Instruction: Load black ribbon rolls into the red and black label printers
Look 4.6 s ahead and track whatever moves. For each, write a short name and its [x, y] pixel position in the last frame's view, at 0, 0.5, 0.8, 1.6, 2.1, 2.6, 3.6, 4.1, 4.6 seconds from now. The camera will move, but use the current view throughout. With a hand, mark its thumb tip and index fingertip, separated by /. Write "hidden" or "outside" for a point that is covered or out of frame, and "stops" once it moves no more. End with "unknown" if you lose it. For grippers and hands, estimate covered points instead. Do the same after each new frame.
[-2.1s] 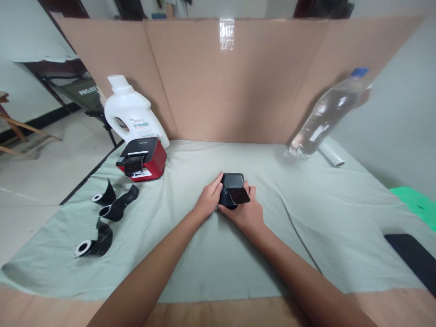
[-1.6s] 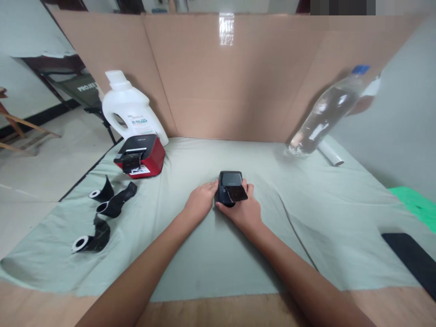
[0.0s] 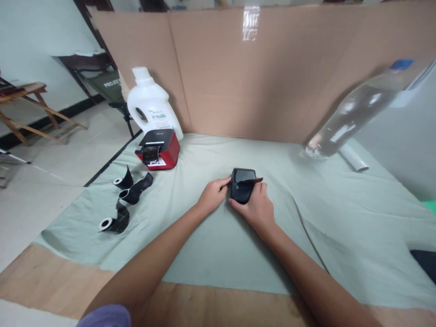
left hand: [225, 185]/[234, 178] [224, 190]/[230, 174] [222, 192]/[233, 178] [221, 192]/[232, 178] [222, 193]/[231, 178] [224, 193]/[232, 178] [223, 189]/[231, 175] [222, 189]/[233, 173] [228, 178]/[239, 161]

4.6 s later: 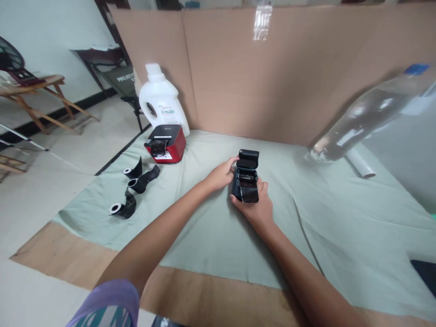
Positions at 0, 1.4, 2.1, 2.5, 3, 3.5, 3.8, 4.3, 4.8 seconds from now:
small black label printer: [246, 178] [244, 176] [245, 177] [245, 177] [244, 183] [252, 186] stops
black ribbon roll with long tail: [248, 182] [146, 201] stops
black ribbon roll with short tail: [133, 171] [133, 171] [178, 160] [220, 151] [246, 171] [248, 170] [242, 168] [244, 167] [247, 178]
left hand: [231, 175]/[242, 160] [154, 205]/[142, 209] unknown
right hand: [234, 195]/[253, 179] [233, 194]/[255, 178] [234, 193]/[256, 178] [234, 195]/[256, 177] [233, 196]/[254, 176] [258, 169]/[253, 168] [251, 167]/[249, 170] [255, 166]/[252, 170] [255, 171]/[252, 175]

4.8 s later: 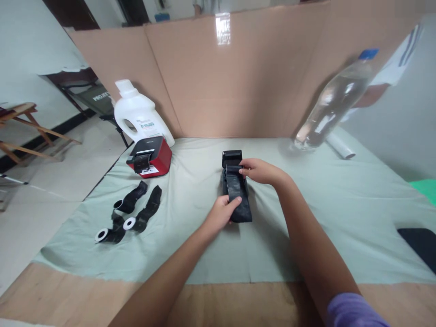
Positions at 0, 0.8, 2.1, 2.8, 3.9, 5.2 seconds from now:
small black label printer: [232, 173] [232, 173] [233, 186] [232, 185] [297, 169] [322, 163]
left hand: [245, 194]/[239, 205] [242, 197]/[237, 207] [242, 207]/[243, 221] [243, 208]/[243, 222] [261, 253]/[256, 257] [262, 251]/[260, 257]
right hand: [241, 170]/[240, 174] [239, 172]/[237, 169] [236, 176]/[234, 165] [225, 181]/[234, 167] [289, 177]/[297, 155] [314, 168]/[325, 151]

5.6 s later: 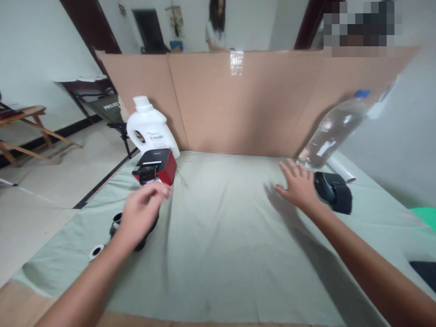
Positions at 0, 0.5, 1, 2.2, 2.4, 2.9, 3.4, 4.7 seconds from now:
red label printer with black lid: [157, 167] [169, 162] [184, 157] [246, 199] stops

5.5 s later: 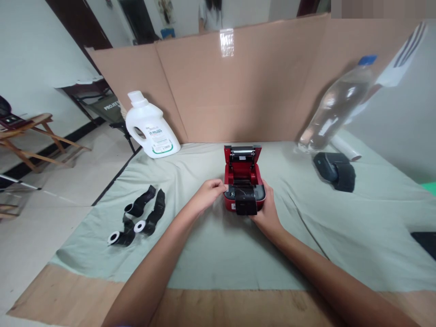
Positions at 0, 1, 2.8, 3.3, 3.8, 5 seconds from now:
black ribbon roll with long tail: [145, 226] [145, 226] [145, 226] [149, 206] [229, 167] [233, 172]
black ribbon roll: [244, 190] [244, 185] [109, 215] stops
left hand: [231, 186]/[218, 193] [240, 176]/[247, 178] [110, 214]/[94, 225] [151, 205]/[141, 214] [231, 149]/[230, 150] [228, 159]/[229, 156]
right hand: [242, 205]/[257, 177] [243, 205]/[259, 178] [242, 204]/[259, 177] [242, 204]/[259, 177] [246, 155]/[242, 153] [237, 174]/[230, 170]

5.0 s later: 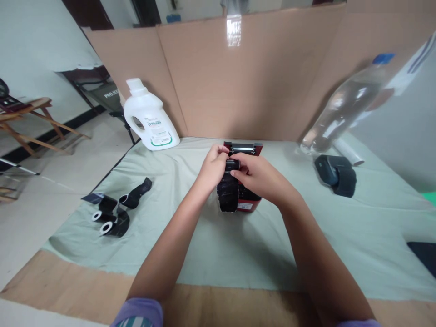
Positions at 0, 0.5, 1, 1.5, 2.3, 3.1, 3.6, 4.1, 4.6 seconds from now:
red label printer with black lid: [244, 186] [244, 186] [244, 186] [244, 186] [242, 178] [240, 176] stops
black ribbon roll with long tail: [231, 170] [235, 175] [238, 183] [242, 183] hidden hidden hidden hidden hidden
left hand: [226, 155]/[228, 153] [230, 155]/[229, 156] [237, 201]/[240, 184] [232, 195]/[242, 193] [237, 202]/[242, 206] [229, 180]/[229, 180] stops
right hand: [235, 172]/[227, 167] [240, 173]/[235, 170] [244, 174]/[241, 172] [250, 166]/[253, 175] [257, 175]/[258, 164] [256, 180]/[254, 165] stops

